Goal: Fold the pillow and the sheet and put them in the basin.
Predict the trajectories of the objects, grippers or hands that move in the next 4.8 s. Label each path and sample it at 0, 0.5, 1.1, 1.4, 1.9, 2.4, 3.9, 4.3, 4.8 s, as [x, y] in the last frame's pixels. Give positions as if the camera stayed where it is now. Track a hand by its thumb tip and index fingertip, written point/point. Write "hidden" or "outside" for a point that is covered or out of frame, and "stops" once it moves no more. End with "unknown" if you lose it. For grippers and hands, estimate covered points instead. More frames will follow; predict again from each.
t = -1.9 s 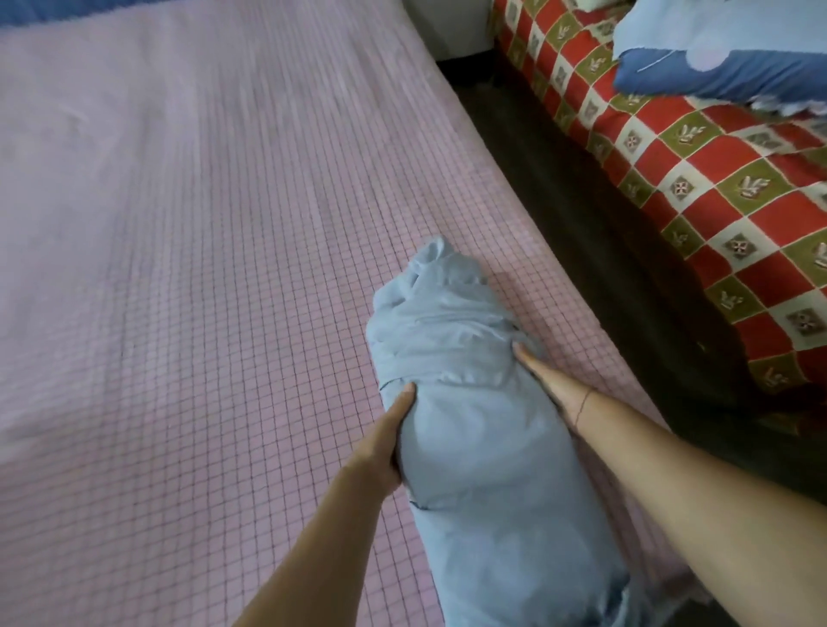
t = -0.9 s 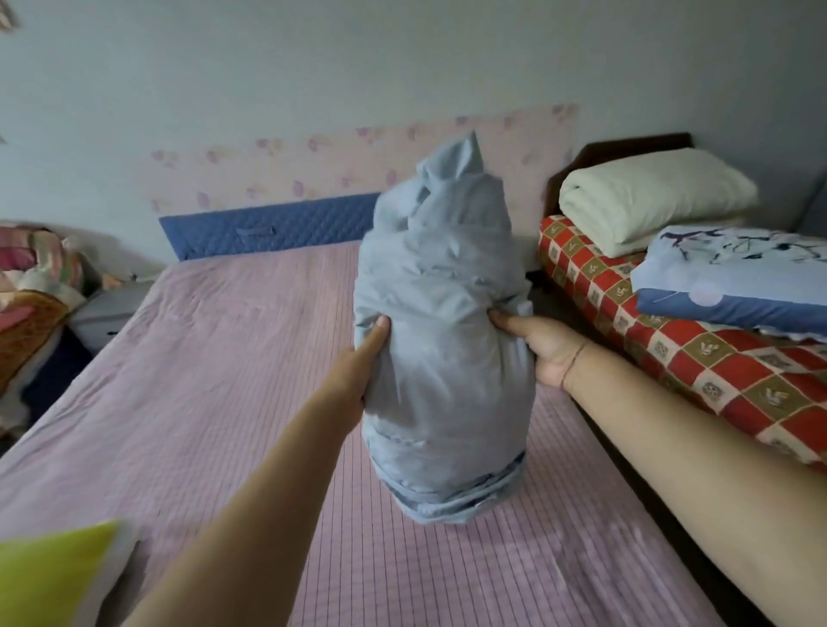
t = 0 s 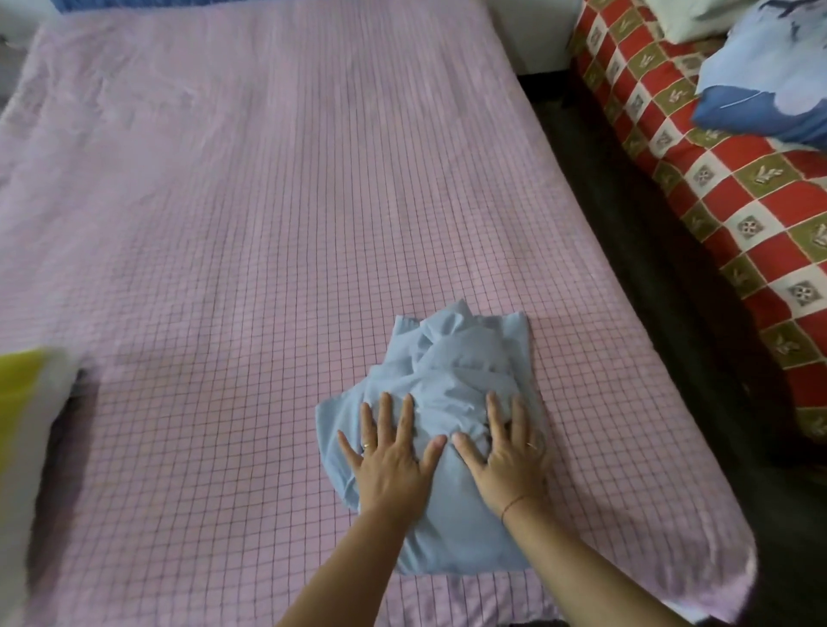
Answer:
light blue bundled sheet: [446, 440] [440, 440] [440, 479] [329, 519] outside hidden outside outside outside
left hand: [440, 437]/[404, 391] [431, 434]/[379, 402] [402, 432]/[402, 444] [246, 485]/[275, 478] unknown
right hand: [460, 436]/[498, 388] [449, 436]/[488, 400] [447, 437]/[461, 418] [327, 475]/[351, 423] unknown

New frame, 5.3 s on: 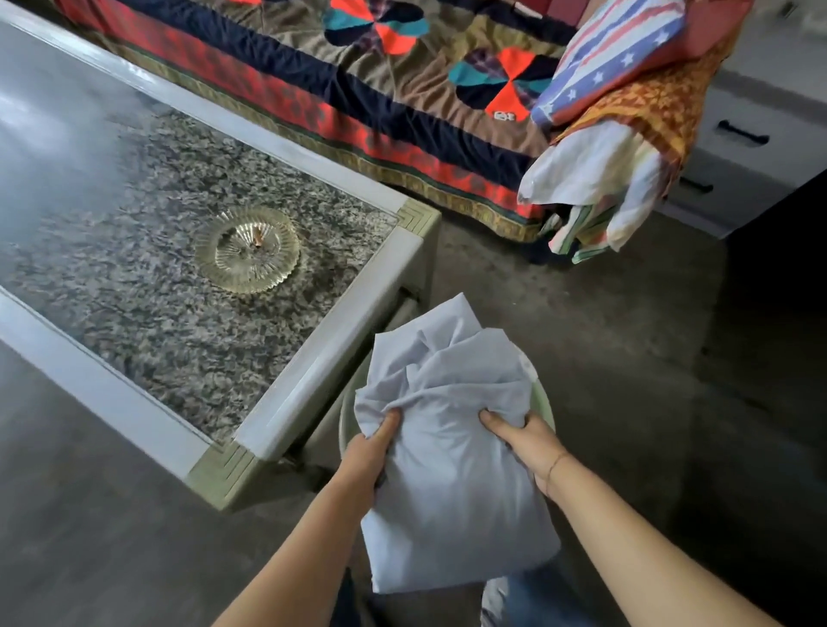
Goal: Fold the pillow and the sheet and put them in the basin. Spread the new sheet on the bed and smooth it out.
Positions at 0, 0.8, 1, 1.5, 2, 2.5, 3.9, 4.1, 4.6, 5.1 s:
light blue bundled sheet: [450, 452] [439, 430] [439, 427] [426, 414] [426, 414] [426, 414] [426, 414] [426, 414] [426, 414] hidden
red, white and blue Mickey Mouse sheet: [620, 52] [620, 52] [620, 52] [620, 52] [620, 52] [620, 52] [620, 52] [620, 52] [607, 44] outside
left hand: [404, 408]/[404, 431] [413, 399]/[399, 410] [413, 395]/[414, 407] [461, 350]/[446, 354] [795, 159]/[713, 204] outside outside/[676, 11] outside/[639, 49] [632, 40]/[617, 70] outside
right hand: [477, 411]/[486, 402] [453, 405]/[470, 394] [462, 400]/[476, 394] [527, 374]/[557, 341] outside outside outside outside/[717, 20] outside/[628, 58] outside

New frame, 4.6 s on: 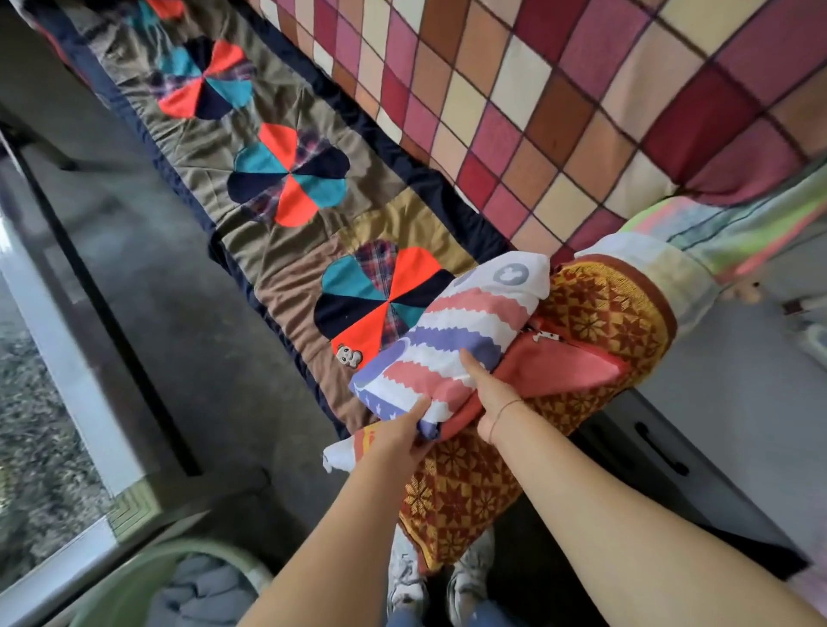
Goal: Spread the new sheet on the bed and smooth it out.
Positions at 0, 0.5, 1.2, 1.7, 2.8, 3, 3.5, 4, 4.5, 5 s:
red, white and blue Mickey Mouse sheet: [455, 343] [481, 320] outside outside outside outside outside outside outside outside
left hand: [431, 396]/[422, 407] [407, 361]/[419, 374] [726, 412]/[677, 422] outside unknown
right hand: [462, 345]/[469, 373] [506, 340]/[512, 329] outside unknown

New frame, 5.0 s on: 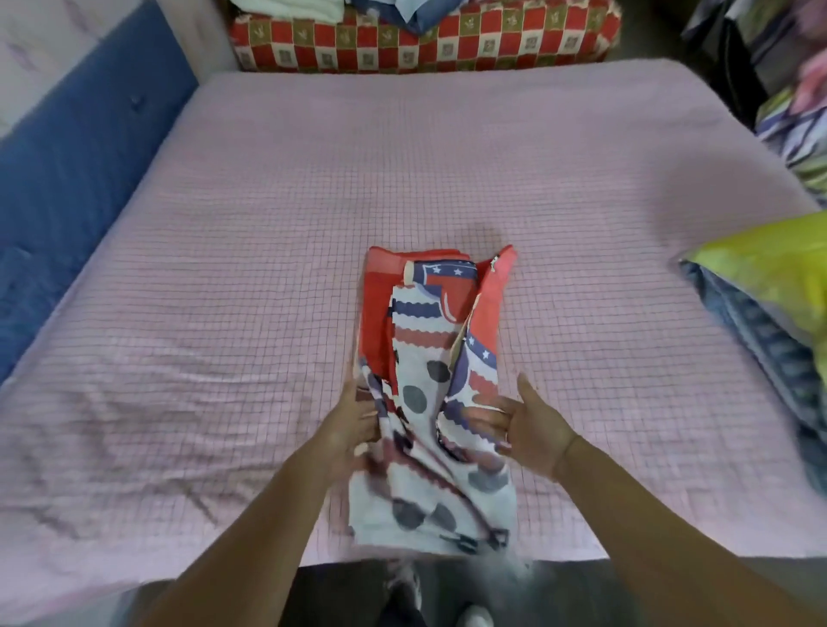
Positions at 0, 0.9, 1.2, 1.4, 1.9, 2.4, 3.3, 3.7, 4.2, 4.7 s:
red, white and blue Mickey Mouse sheet: [430, 394] [427, 398] [431, 395] [432, 394] [461, 397] [520, 389] [517, 399] [527, 392] [456, 413] [332, 389]
left hand: [351, 369]/[391, 405] [380, 409]/[379, 433] [398, 407]/[395, 413] [416, 399]/[400, 413] [505, 380]/[521, 395] [667, 431]/[647, 438] [632, 445]/[605, 455] [545, 409]/[534, 420] [388, 393]/[395, 380] [210, 363]/[222, 357]
right hand: [521, 374]/[473, 403] [448, 416]/[432, 427] [446, 410]/[460, 416] [431, 428]/[467, 418] [515, 414]/[509, 390] [690, 432]/[665, 430] [591, 486]/[588, 492] [559, 400]/[557, 425] [445, 277]/[438, 306] [297, 279]/[301, 281]

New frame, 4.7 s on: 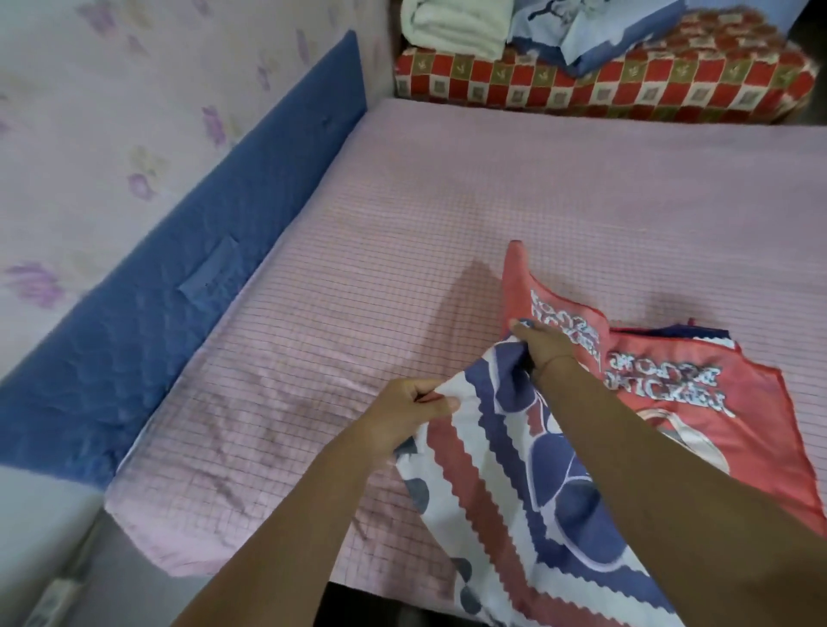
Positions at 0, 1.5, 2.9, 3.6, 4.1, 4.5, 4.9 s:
red, white and blue Mickey Mouse sheet: [575, 459] [476, 417] [597, 469] [608, 460] [524, 390] [522, 310] [586, 207]
left hand: [457, 402]/[464, 397] [426, 390]/[429, 391] outside/[768, 571] [529, 280]/[544, 264] [477, 188]/[494, 212] [561, 41]/[559, 106] outside/[589, 18]
right hand: [506, 322]/[509, 325] [565, 405]/[562, 397] [818, 598]/[803, 591] [690, 435]/[666, 420] [562, 223]/[608, 183] [539, 207]/[533, 195] [655, 23]/[626, 37]

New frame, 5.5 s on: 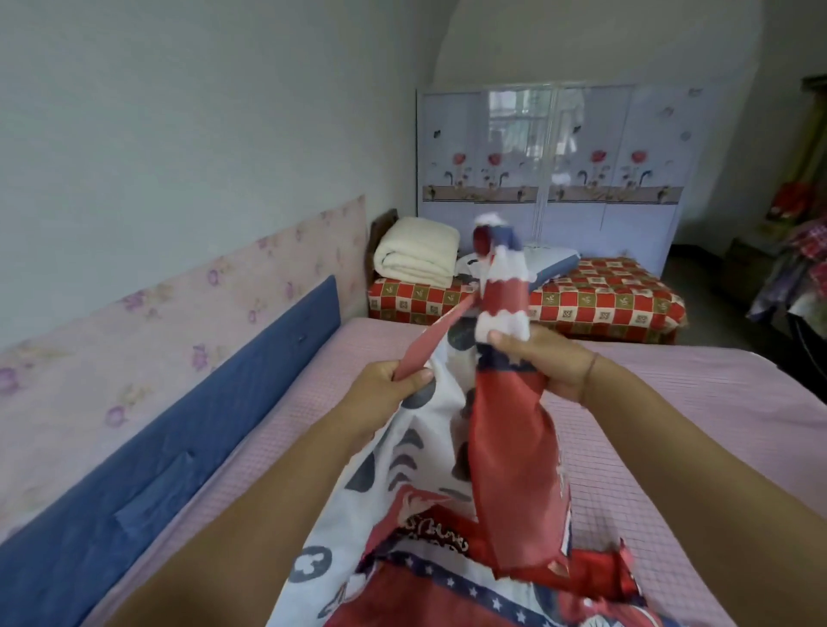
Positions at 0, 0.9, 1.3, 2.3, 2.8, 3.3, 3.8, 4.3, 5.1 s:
red, white and blue Mickey Mouse sheet: [452, 478] [430, 453] [458, 438] [456, 304] [458, 407] [458, 407] [509, 548] [512, 541] outside
left hand: [427, 372]/[422, 388] [372, 503]/[355, 509] [346, 423]/[346, 435] [414, 258]/[417, 262] [422, 385]/[422, 408] [441, 542]/[435, 572] outside outside outside
right hand: [484, 338]/[473, 335] [472, 268]/[470, 267] [527, 292]/[526, 300] [512, 196]/[517, 209] [515, 345]/[523, 362] outside outside outside outside

